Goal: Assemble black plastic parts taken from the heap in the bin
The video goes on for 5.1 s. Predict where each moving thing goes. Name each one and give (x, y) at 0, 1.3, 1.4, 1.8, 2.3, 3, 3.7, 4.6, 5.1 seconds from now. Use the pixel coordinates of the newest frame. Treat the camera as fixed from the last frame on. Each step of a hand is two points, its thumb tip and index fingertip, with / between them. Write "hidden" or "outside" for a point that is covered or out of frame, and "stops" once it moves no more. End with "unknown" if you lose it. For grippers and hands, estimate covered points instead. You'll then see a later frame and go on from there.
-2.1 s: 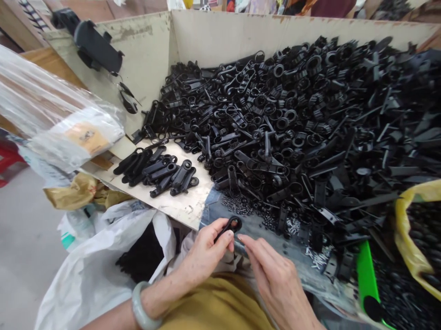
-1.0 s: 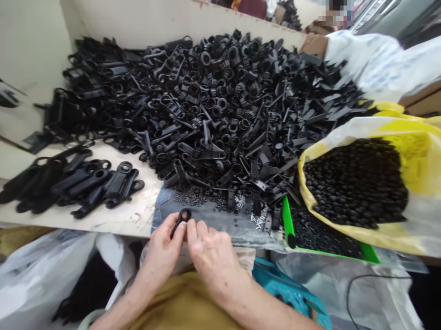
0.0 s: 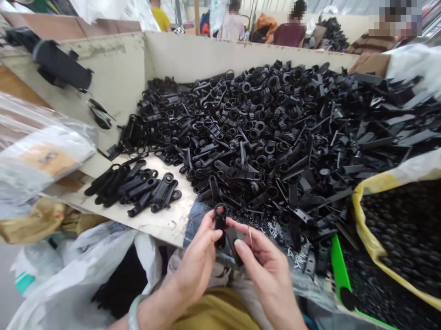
black plastic ring-ended arm: (220, 225) (231, 235) (231, 238) (232, 246) (154, 182) (161, 171) stops
small thin metal-tipped tool: (250, 237) (244, 236) (249, 237) (255, 247) (226, 222) (254, 204) (279, 189) (267, 223) (259, 247)
black plastic ring-ended arm: hidden hidden hidden hidden hidden hidden hidden (211, 234) (226, 236)
small black plastic insert: hidden hidden hidden hidden hidden hidden hidden (248, 202) (242, 238)
left hand: (222, 229)/(221, 210) (231, 238)/(236, 226) (232, 240)/(236, 228) (232, 258)/(235, 228) (151, 192)/(159, 174) (205, 199)/(227, 197) (216, 194)/(225, 203) (217, 212)/(227, 215) (244, 234)/(235, 221)
right hand: (240, 240)/(236, 225) (233, 242)/(230, 235) (232, 245)/(230, 244) (232, 247)/(236, 256) (225, 225)/(222, 217) (248, 217)/(243, 219) (279, 194)/(277, 198) (249, 206)/(249, 209) (242, 241)/(239, 232)

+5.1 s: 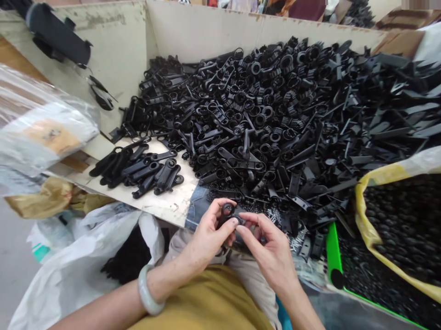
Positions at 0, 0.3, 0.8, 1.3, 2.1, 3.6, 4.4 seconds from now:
small thin metal-tipped tool: (256, 229) (257, 235) (259, 246) (261, 259) hidden hidden (272, 230)
black plastic ring-ended arm: (225, 218) (226, 230) (228, 233) (232, 237) (234, 260) (213, 256) (230, 212)
small black plastic insert: (240, 221) (240, 226) (234, 228) (236, 233) (236, 260) (223, 238) hidden
left hand: (243, 216)/(234, 205) (239, 229)/(242, 217) (240, 238)/(243, 237) (238, 241)/(242, 238) (228, 263)/(248, 250) (232, 250)/(237, 255) (228, 213)/(229, 214)
right hand: (240, 224)/(238, 215) (249, 227)/(240, 220) (248, 236)/(235, 225) (248, 242)/(238, 233) (240, 252)/(237, 225) (228, 239)/(218, 229) (260, 222)/(256, 220)

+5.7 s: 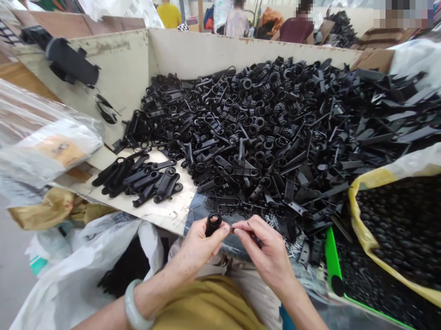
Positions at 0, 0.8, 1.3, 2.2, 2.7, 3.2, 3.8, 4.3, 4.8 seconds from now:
small thin metal-tipped tool: (254, 237) (254, 250) (264, 247) (237, 252) (222, 252) (224, 242) (223, 240) (239, 219) (251, 203)
black plastic ring-ended arm: (212, 225) (214, 240) (221, 247) (222, 239) (217, 234) (217, 231) (215, 229) (211, 222) (218, 224)
left hand: (233, 223)/(225, 233) (236, 232)/(226, 241) (231, 249)/(237, 243) (227, 252)/(228, 239) (221, 236)/(223, 236) (218, 233)/(220, 231) (217, 231)/(222, 229) (218, 224)/(214, 220) (228, 217)/(220, 215)
right hand: (240, 229)/(234, 231) (240, 240)/(233, 234) (244, 239)/(241, 234) (230, 245)/(226, 241) (232, 250)/(221, 235) (237, 248)/(222, 238) (237, 243)/(224, 233) (226, 240)/(218, 227) (263, 208)/(259, 208)

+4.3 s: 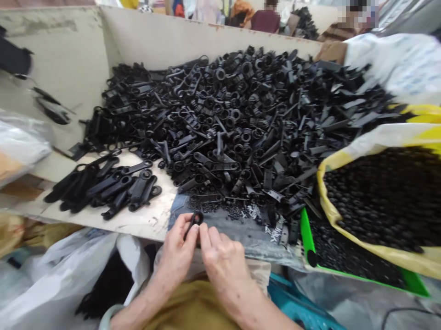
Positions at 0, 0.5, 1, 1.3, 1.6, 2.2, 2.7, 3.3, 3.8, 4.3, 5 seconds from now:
small thin metal-tipped tool: (220, 215) (231, 197) hidden hidden hidden (228, 224) (238, 232) hidden hidden (179, 195) (218, 195)
black plastic ring-ended arm: (193, 223) (199, 225) (212, 214) (208, 215) (207, 214) (211, 230) (213, 237) (152, 221) (149, 214) (167, 220) (97, 190)
black plastic cover piece: hidden hidden (222, 222) (218, 232) (216, 230) (211, 233) (213, 237) (152, 221) (149, 214) (167, 220) hidden
left hand: (200, 224)/(196, 220) (208, 216)/(201, 215) (218, 214)/(210, 201) (215, 215)/(210, 205) (213, 217)/(209, 211) (209, 244)/(207, 211) (199, 247)/(207, 230) (138, 232)/(144, 244) (141, 221)/(149, 230) (163, 233)/(164, 230) (123, 189)/(123, 180)
right hand: (210, 238)/(201, 226) (243, 200)/(240, 201) (228, 225)/(225, 230) (216, 233)/(213, 217) (215, 231)/(212, 217) (210, 233)/(211, 234) (212, 237)/(218, 243) (139, 222)/(149, 228) (141, 213)/(154, 213) (169, 215)/(172, 213) (218, 201)/(218, 194)

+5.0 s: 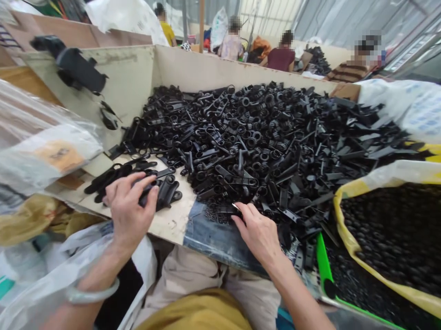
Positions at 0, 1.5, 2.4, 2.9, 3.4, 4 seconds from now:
small thin metal-tipped tool: (236, 207) (254, 241) (250, 252) (247, 261) hidden hidden
black plastic ring-ended arm: hidden (225, 237) (220, 250) (221, 249) (228, 261) (212, 262)
small black plastic insert: hidden (238, 235) (230, 245) (226, 243) stops
left hand: (160, 189)/(160, 180) (233, 224)/(236, 229) (229, 263)/(237, 245) (229, 253)/(232, 250) (218, 271)/(233, 262) (227, 260)/(225, 256)
right hand: (237, 213)/(236, 206) (242, 237)/(238, 230) (234, 244)/(227, 241) (233, 249)/(228, 241) (229, 259)/(223, 247) (226, 248)/(219, 236)

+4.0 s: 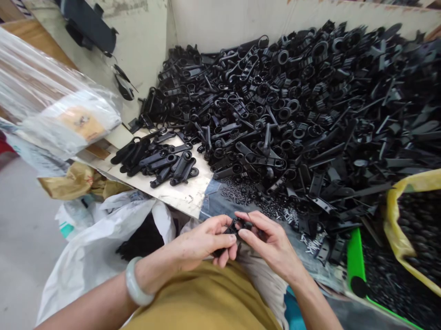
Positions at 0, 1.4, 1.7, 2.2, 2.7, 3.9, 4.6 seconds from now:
small thin metal-tipped tool: hidden (266, 212) (254, 205) (280, 220) (274, 223) (278, 239) (259, 239)
black plastic ring-ended arm: (226, 238) (244, 203) (238, 201) (246, 200) (230, 201) (238, 228) (236, 223)
left hand: (242, 240)/(240, 235) (237, 205)/(237, 209) (235, 203)/(235, 207) (241, 201)/(240, 207) (253, 202)/(240, 208) (255, 229)/(250, 227) (240, 238)/(242, 239)
right hand: (241, 228)/(234, 214) (263, 209)/(256, 213) (254, 203)/(249, 208) (268, 212)/(262, 214) (257, 212)/(253, 210) (262, 229)/(257, 223) (246, 227)/(240, 231)

